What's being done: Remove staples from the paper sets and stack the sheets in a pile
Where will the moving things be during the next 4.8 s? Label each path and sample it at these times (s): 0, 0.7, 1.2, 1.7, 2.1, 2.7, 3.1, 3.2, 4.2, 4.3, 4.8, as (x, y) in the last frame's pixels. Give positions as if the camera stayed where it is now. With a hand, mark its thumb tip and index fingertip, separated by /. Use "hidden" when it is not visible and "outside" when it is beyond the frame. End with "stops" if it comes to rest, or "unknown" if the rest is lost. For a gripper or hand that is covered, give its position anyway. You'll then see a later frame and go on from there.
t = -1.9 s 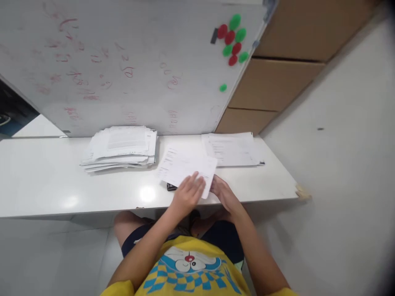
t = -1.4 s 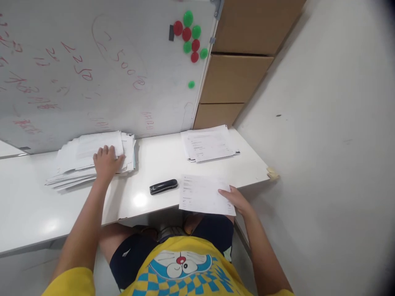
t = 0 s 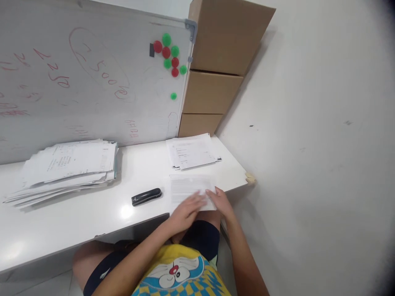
paper set with paragraphs of text: (193, 193) (200, 192) (193, 194) (186, 196) (192, 193) (186, 195) (189, 198) (190, 197) (180, 201) (180, 200) (196, 166)
left hand: (196, 209)/(206, 197) (177, 199)/(184, 192) (158, 200)/(163, 187) (150, 200)/(159, 190) (151, 200)/(159, 190) (151, 200)/(158, 190) (151, 200)/(159, 190) (151, 200)/(158, 190) (151, 200)/(160, 192) (151, 201)/(159, 193) (124, 185)/(121, 174)
right hand: (206, 190)/(204, 188) (211, 187)/(209, 185) (206, 190)/(205, 191) (198, 194)/(198, 193) (202, 191)/(203, 190) (196, 195)/(195, 193) (203, 196)/(202, 196) (205, 196)/(204, 195) (194, 198)/(193, 196) (193, 198)/(192, 196) (210, 165)/(208, 163)

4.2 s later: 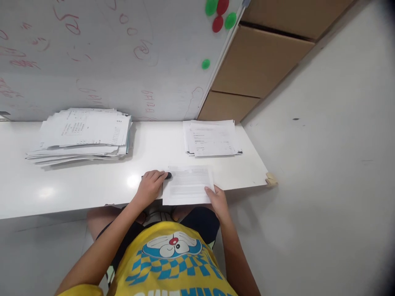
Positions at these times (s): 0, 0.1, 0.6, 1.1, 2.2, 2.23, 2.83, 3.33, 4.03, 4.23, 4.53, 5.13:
paper set with paragraphs of text: (188, 185) (188, 185) (212, 154) (211, 136) stops
paper set with a small printed block: (86, 129) (86, 129) (86, 129) (85, 126) (200, 186) (200, 186) (197, 176) (219, 178) (217, 175) (216, 176) (211, 185) (199, 182)
left hand: (160, 180)/(169, 174) (159, 181)/(169, 175) (135, 161)/(132, 148) (108, 146)/(113, 135) (109, 138)/(108, 129) (108, 138)/(108, 129) (209, 215)/(214, 190) (200, 191)/(215, 183) (191, 171)/(188, 156) (190, 172)/(186, 160) (187, 181)/(184, 172) (165, 181)/(165, 168)
right hand: (205, 187)/(203, 184) (204, 186)/(202, 184) (231, 156)/(228, 153) (221, 159)/(229, 153) (211, 189)/(208, 185) (211, 189)/(208, 185) (213, 190)/(206, 180) (218, 194)/(223, 181) (230, 178)/(230, 173) (229, 179)/(230, 175) (226, 184)/(226, 176) (214, 191)/(212, 186)

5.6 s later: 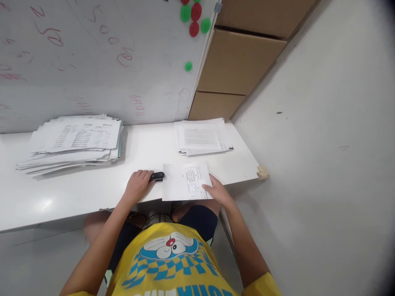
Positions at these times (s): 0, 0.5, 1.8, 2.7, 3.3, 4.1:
paper set with a small printed block: (187, 182) (186, 182) (182, 182) (197, 135) stops
paper set with printed tables: (85, 136) (85, 136) (85, 136) (85, 136) (93, 143) (173, 198)
left hand: (154, 180)/(153, 173) (153, 179)/(153, 171) (152, 179)/(156, 171) (152, 182)/(157, 171) (100, 156)/(105, 151) (141, 194)/(154, 183)
right hand: (203, 184)/(200, 174) (202, 183)/(197, 174) (200, 183)/(194, 176) (210, 137)/(210, 127) (202, 169)/(198, 161) (188, 191)/(184, 181)

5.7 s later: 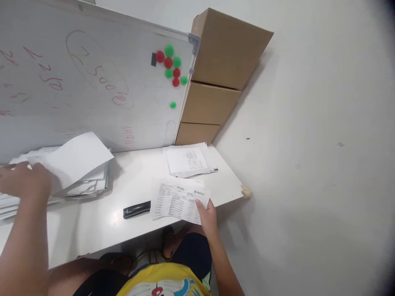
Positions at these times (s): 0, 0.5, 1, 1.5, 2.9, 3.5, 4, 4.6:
black stapler: (138, 209) (138, 209) (138, 209) (138, 209) (140, 211) (141, 211) (140, 209) (137, 218)
paper set with printed tables: (180, 202) (192, 204) (195, 206) (193, 219) (180, 216) (180, 219) (185, 211) (190, 170)
right hand: (197, 200)/(198, 194) (206, 199)/(209, 195) (214, 201)/(212, 195) (208, 206)/(203, 202) (194, 202)/(188, 197) (192, 204)/(188, 200) (197, 193)/(194, 192) (198, 167)/(203, 157)

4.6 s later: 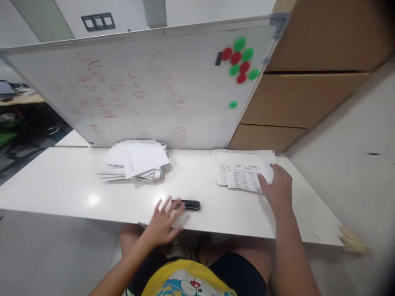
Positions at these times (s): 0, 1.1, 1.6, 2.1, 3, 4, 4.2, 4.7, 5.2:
blank white paper set: (145, 158) (189, 231) (214, 225) (217, 204) (226, 221) (242, 225) (238, 215) (232, 215) (227, 215)
left hand: (180, 221)/(185, 206) (185, 231)/(199, 222) (147, 166)/(151, 164) (230, 254)/(237, 230) (205, 220)/(208, 213) (179, 230)/(188, 219) (176, 224)/(184, 213) (169, 230)/(177, 219) (192, 203)/(193, 193)
right hand: (258, 173)/(268, 163) (190, 246)/(196, 212) (234, 225)/(227, 214) (226, 233)/(214, 212) (257, 215)/(257, 204) (266, 230)/(264, 224) (259, 221)/(257, 215) (252, 217)/(251, 213) (244, 216)/(242, 212)

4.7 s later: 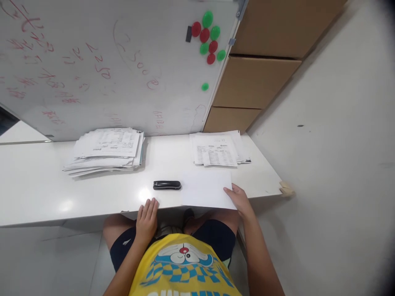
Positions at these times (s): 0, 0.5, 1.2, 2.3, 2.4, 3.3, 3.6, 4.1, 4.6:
blank white paper set: (207, 188) (203, 190) (205, 190) (208, 193) (214, 175) (216, 150) stops
paper set of printed forms: (112, 144) (112, 144) (112, 144) (112, 144) (112, 144) (110, 142) (185, 176) (200, 187) (204, 188)
left hand: (154, 215)/(160, 203) (173, 186)/(173, 177) (169, 188)/(177, 180) (169, 190)/(176, 181) (169, 188)/(175, 178) (118, 156)/(119, 149) (175, 192)/(182, 181) (124, 150)/(122, 147) (209, 212)/(214, 200)
right hand: (223, 187)/(222, 185) (217, 188)/(215, 186) (220, 187)/(218, 184) (222, 184)/(221, 181) (231, 174)/(229, 171) (220, 182)/(226, 174) (190, 182)/(188, 172) (216, 191)/(215, 184) (231, 190)/(219, 183)

